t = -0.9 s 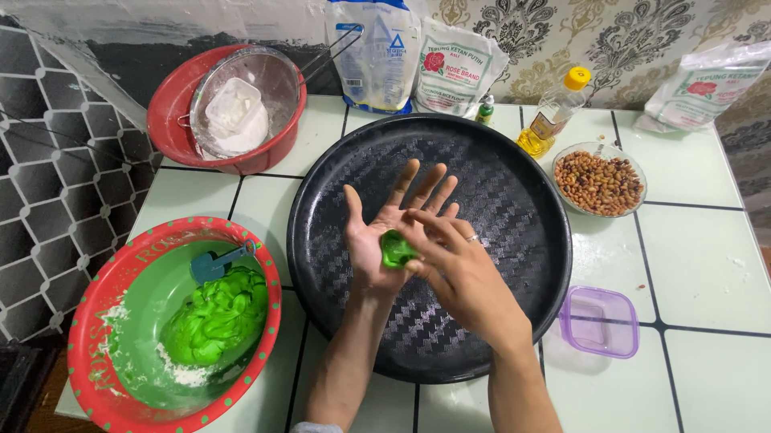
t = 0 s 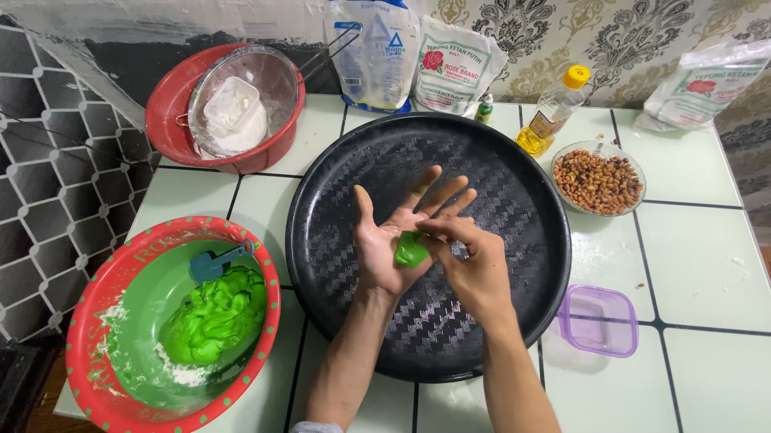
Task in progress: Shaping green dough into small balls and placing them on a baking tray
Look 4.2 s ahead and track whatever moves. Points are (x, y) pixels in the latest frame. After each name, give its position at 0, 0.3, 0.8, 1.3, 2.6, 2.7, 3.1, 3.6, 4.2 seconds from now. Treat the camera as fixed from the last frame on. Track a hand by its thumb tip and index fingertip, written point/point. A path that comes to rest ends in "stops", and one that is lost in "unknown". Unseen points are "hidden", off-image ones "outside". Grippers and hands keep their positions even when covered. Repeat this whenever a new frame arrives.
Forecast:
small piece of green dough: (411, 249) (409, 246) (418, 257) (428, 267) (371, 246) (369, 245) (373, 244) (389, 252) (393, 251)
left hand: (348, 189)/(434, 168) (348, 184)/(438, 165) (397, 201)/(471, 197) (382, 197)/(466, 186) (345, 186)/(378, 173) (344, 188)/(376, 174) (340, 186)/(377, 171) (368, 193)/(406, 181) (375, 194)/(411, 181)
right hand: (419, 243)/(415, 227) (424, 231)/(418, 211) (485, 212)/(499, 173) (497, 212)/(492, 173) (573, 181)/(571, 177) (572, 180)/(572, 178) (565, 162)/(556, 152) (400, 256)/(401, 249) (394, 252)/(390, 248)

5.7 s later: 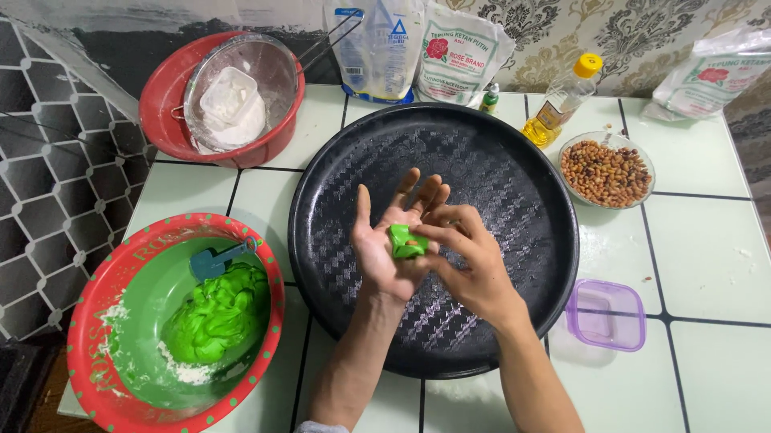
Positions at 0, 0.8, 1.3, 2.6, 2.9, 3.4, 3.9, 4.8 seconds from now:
small piece of green dough: (406, 242) (408, 240) (414, 244) (411, 241) (407, 243) (413, 243) (454, 221) (475, 231)
left hand: (358, 187)/(414, 174) (357, 186)/(417, 173) (362, 188)/(422, 177) (372, 187)/(425, 178) (370, 187)/(421, 177) (365, 191)/(432, 168) (456, 237)/(462, 201) (465, 246)/(473, 226)
right hand: (414, 258)/(414, 224) (424, 266)/(414, 263) (435, 263)/(430, 268) (419, 257)/(413, 241) (411, 264)/(406, 255) (419, 249)/(414, 218) (457, 231)/(475, 204) (488, 217)/(500, 194)

